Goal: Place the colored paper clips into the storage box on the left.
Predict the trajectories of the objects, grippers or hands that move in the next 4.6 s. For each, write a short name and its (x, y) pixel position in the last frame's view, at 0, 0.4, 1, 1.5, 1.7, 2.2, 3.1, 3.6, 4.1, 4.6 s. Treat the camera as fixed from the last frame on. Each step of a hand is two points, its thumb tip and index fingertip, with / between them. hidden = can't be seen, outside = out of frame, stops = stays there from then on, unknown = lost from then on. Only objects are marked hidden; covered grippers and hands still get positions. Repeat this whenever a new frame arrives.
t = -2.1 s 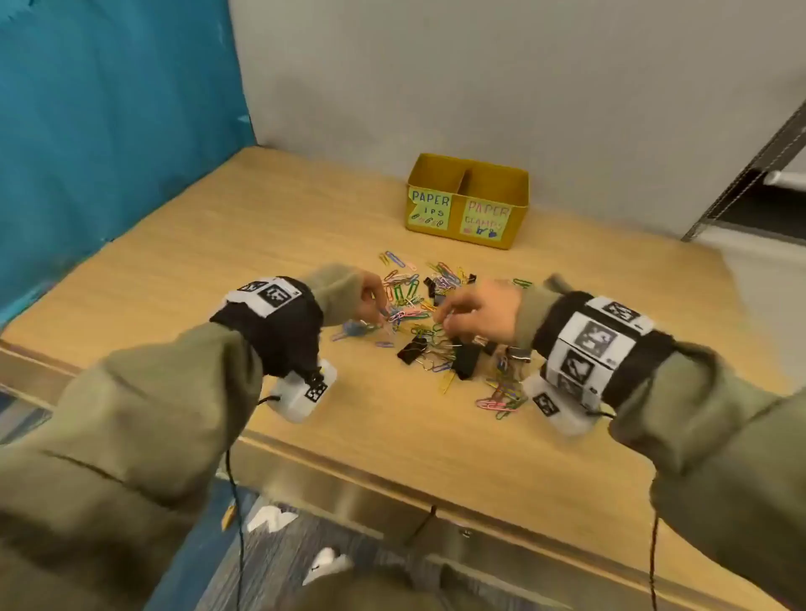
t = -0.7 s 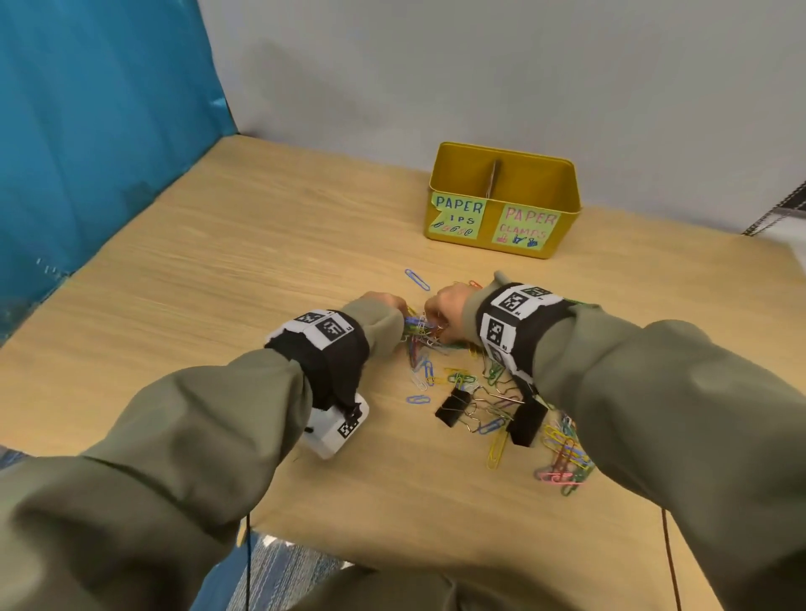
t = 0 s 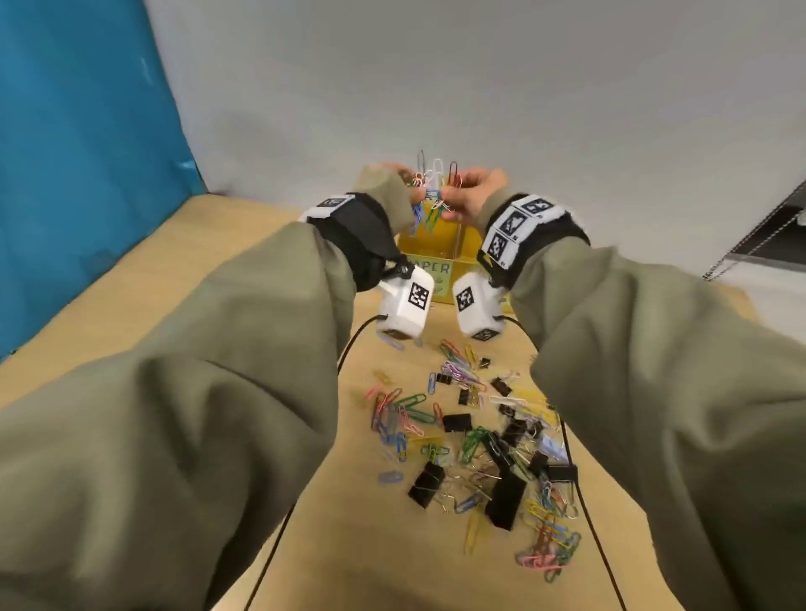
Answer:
bunch of colored paper clips: (398, 418) (398, 418) (398, 418) (398, 418) (402, 416) (399, 424) (428, 448) stops
small black binder clip: hidden hidden hidden hidden hidden hidden hidden (472, 411) (509, 408) (509, 408)
left hand: (425, 191)/(416, 184) (409, 206)/(410, 200) (400, 328)/(401, 299) (368, 357)/(401, 336) (376, 382)/(403, 369) (370, 455)/(397, 360) (430, 370)/(432, 351) (437, 385)/(418, 357) (408, 415)/(469, 384) (447, 393)/(473, 359)
right hand: (439, 198)/(443, 188) (453, 207)/(438, 209) (432, 330)/(426, 326) (456, 350)/(430, 350) (481, 345)/(477, 346) (428, 385)/(427, 379) (475, 371)/(463, 357) (484, 363)/(465, 374) (486, 386)/(481, 385) (510, 359)/(506, 362)

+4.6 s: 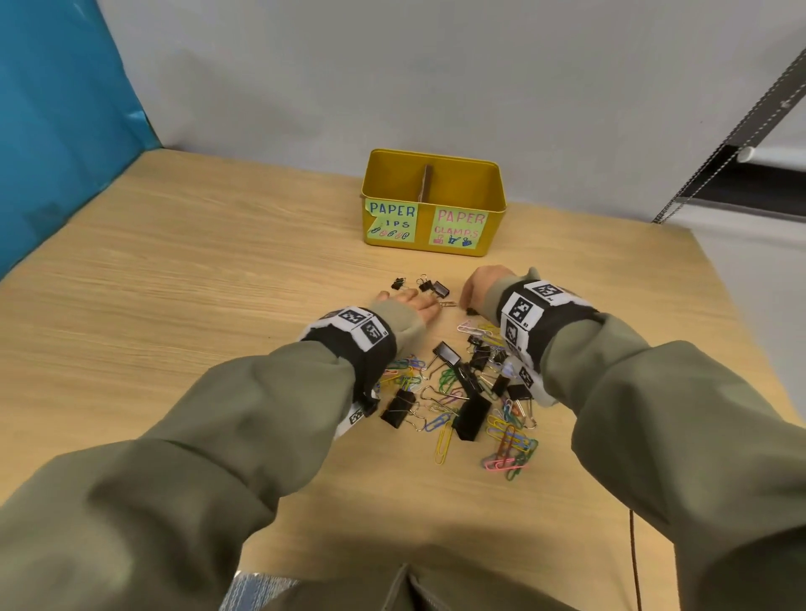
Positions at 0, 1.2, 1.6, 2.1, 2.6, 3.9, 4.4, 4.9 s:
bunch of colored paper clips: (403, 373) (403, 373) (403, 373) (403, 373) (403, 373) (380, 363) (381, 360) (364, 363)
black binder clip: (447, 354) (456, 351) (450, 314) (428, 322) (428, 322) (405, 294) (411, 292) (411, 292)
left hand: (416, 330)/(441, 299) (445, 352)/(439, 331) (425, 326)/(436, 306) (400, 311)/(411, 308) (410, 315)/(407, 309) (367, 345)/(357, 331) (376, 370)/(373, 305) (355, 383)/(359, 339)
right hand: (474, 295)/(471, 300) (483, 318)/(479, 338) (491, 322)/(469, 337) (508, 306)/(469, 296) (447, 325)/(452, 317) (426, 308)/(411, 311) (427, 320)/(406, 328) (378, 391)/(370, 336)

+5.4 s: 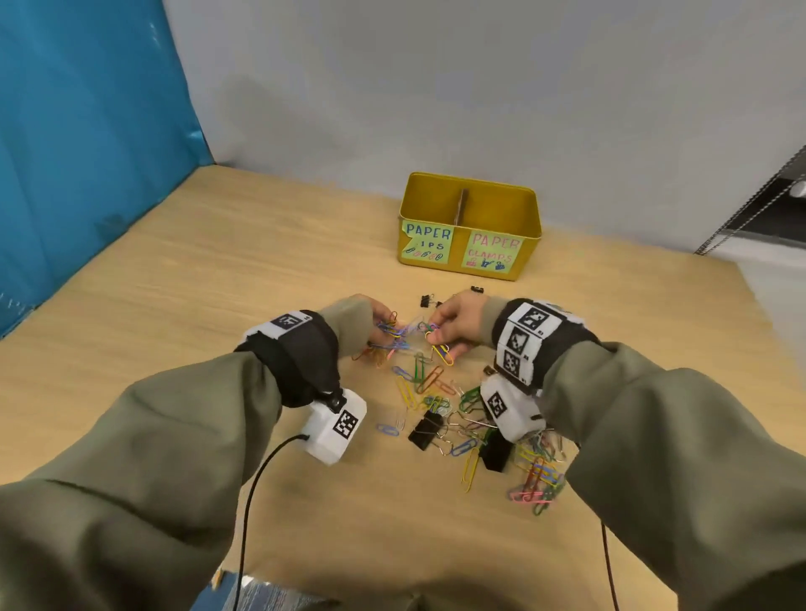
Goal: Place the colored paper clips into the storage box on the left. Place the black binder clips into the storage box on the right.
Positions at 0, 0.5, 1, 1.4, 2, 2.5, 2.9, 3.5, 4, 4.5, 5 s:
bunch of colored paper clips: (411, 338) (446, 158) hidden hidden hidden hidden hidden hidden hidden hidden hidden
small bunch of colored paper clips: hidden (422, 385) (422, 385) (422, 385) (418, 388) (417, 385) (433, 341) hidden hidden hidden hidden
right hand: (433, 342)/(432, 336) (435, 169)/(436, 172) (439, 216)/(431, 219) (448, 375)/(418, 387) (437, 395)/(430, 370) (428, 392)/(424, 377) (447, 356)/(438, 346) (455, 188)/(462, 190) (494, 339)/(498, 345) (516, 337)/(503, 354) (505, 364)/(473, 376)

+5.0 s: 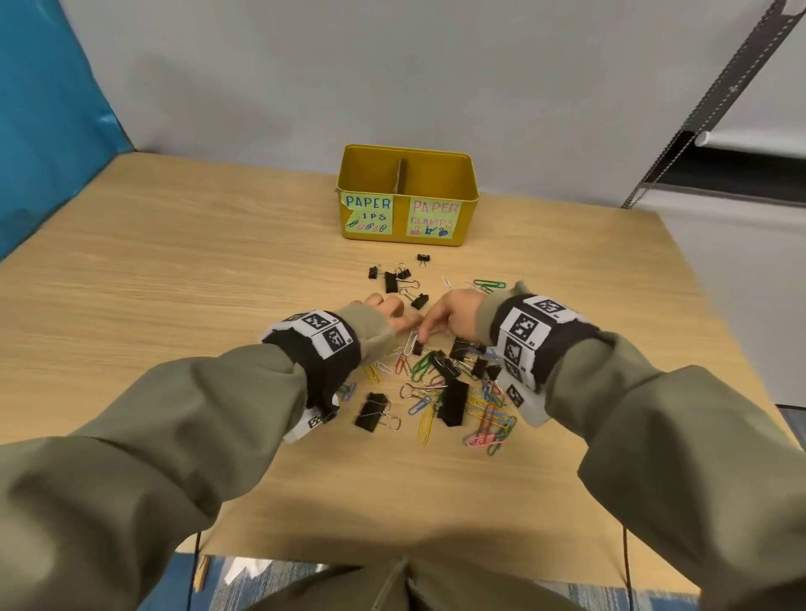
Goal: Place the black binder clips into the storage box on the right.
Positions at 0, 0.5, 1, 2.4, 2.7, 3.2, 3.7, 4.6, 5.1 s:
large black binder clip: (452, 402) (452, 402) (452, 402) (452, 402) (452, 402) (433, 397) (405, 315) (348, 291) (348, 291)
medium black binder clip: (371, 411) (371, 411) (371, 411) (371, 411) (371, 411) (371, 411) (371, 411) (335, 423) (301, 410)
bunch of colored paper clips: hidden hidden hidden (383, 375) (383, 375) (383, 375) (383, 375) (395, 388) (417, 392)
left hand: (386, 355)/(414, 316) (418, 340)/(412, 322) (429, 359)/(445, 335) (349, 324)/(354, 304) (385, 346)/(395, 332) (405, 392)/(442, 370) (408, 326)/(401, 308) (325, 414)/(339, 409) (341, 395)/(324, 370)
right hand: (452, 324)/(424, 339) (477, 315)/(457, 332) (473, 313)/(448, 339) (403, 312)/(374, 291) (449, 310)/(441, 318) (472, 343)/(457, 358) (471, 328)/(445, 338) (386, 361)/(347, 365) (416, 328)/(385, 325)

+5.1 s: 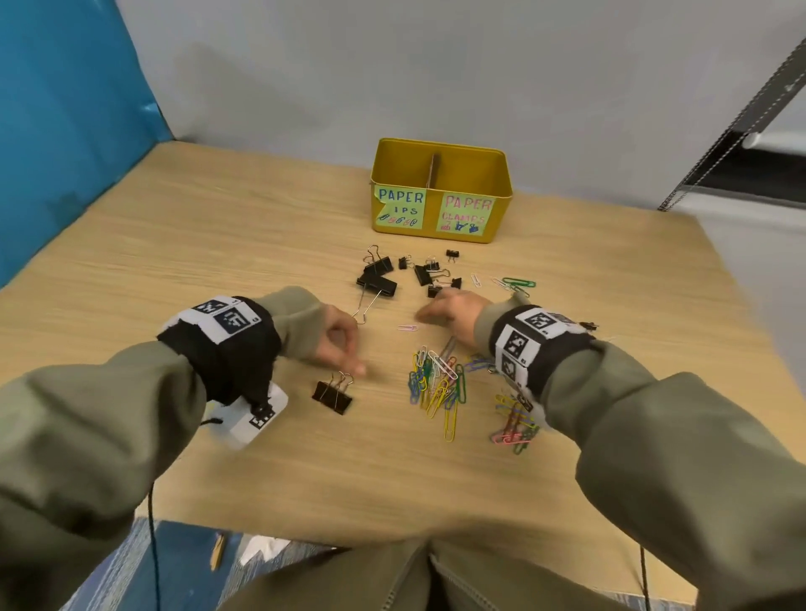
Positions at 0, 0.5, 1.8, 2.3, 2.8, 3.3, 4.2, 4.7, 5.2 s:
medium black binder clip: (332, 397) hidden (382, 320) stops
left hand: (370, 385)/(354, 360) (405, 327)/(416, 289) (490, 390)/(523, 365) (465, 357)/(484, 334) (481, 334)/(497, 307) (464, 326)/(476, 289) (446, 321)/(464, 282) (432, 366)/(434, 335) (457, 372)/(494, 358)
right hand: (444, 324)/(413, 319) (495, 318)/(487, 332) (562, 359)/(551, 344) (575, 331)/(541, 338) (543, 335)/(526, 350) (505, 302)/(504, 284) (476, 354)/(454, 331) (487, 348)/(464, 345) (625, 351)/(602, 356)

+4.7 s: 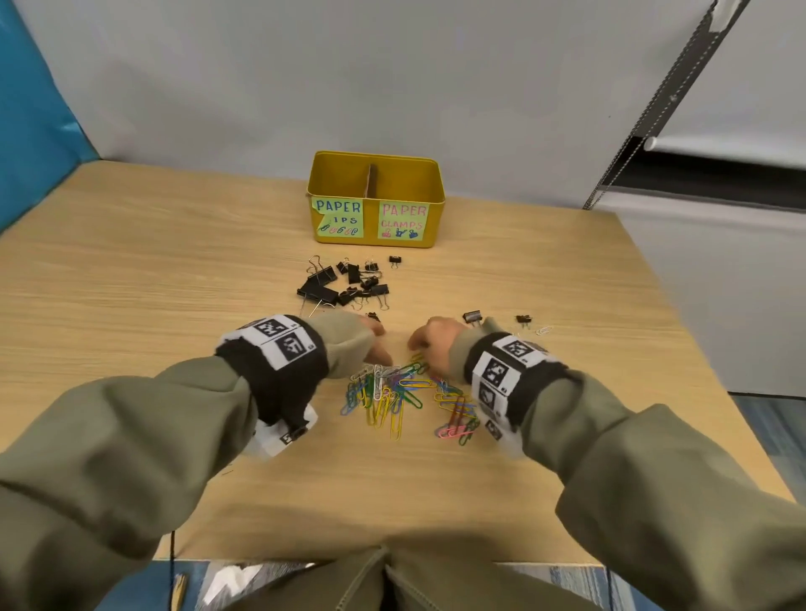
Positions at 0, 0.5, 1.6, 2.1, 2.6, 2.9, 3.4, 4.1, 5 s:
bunch of colored paper clips: (388, 391) (388, 391) (393, 400) (403, 380) (389, 360) (394, 340) (361, 135) hidden hidden
left hand: (378, 370)/(380, 339) (402, 372)/(438, 356) (379, 431)/(361, 359) (399, 419)/(369, 355) (372, 365)/(370, 346) (362, 357)/(359, 341) (337, 148)/(331, 143) (353, 263)/(356, 262) (339, 428)/(360, 362)
right hand: (430, 347)/(410, 346) (556, 339)/(538, 345) (424, 444)/(425, 383) (407, 405)/(423, 337) (397, 369)/(393, 349) (408, 345)/(406, 343) (367, 159)/(364, 152) (377, 240)/(379, 249) (435, 396)/(436, 362)

